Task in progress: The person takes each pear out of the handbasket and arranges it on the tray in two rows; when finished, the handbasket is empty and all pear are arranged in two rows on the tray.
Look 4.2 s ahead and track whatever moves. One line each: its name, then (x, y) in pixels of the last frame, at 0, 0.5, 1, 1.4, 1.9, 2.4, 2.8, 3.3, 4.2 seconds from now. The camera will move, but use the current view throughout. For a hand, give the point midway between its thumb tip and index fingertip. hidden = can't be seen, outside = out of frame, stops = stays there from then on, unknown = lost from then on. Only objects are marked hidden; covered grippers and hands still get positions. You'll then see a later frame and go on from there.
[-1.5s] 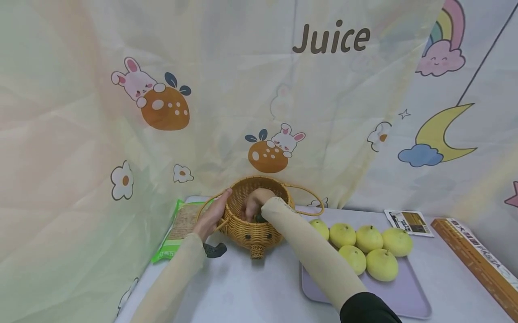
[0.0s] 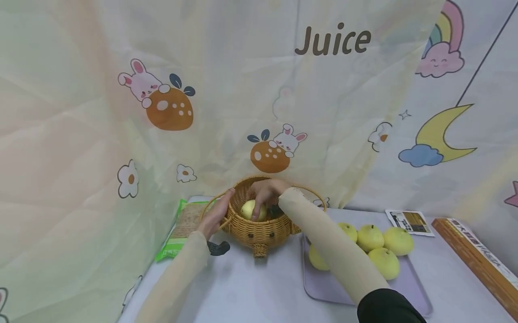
yellow-green pear: (253, 211) (263, 191) (295, 184) (328, 195) (380, 214) (421, 241) (429, 258) (418, 267) (410, 266)
right hand: (251, 214) (263, 192) (292, 184) (325, 194) (378, 213) (423, 239) (432, 255) (427, 267) (420, 265)

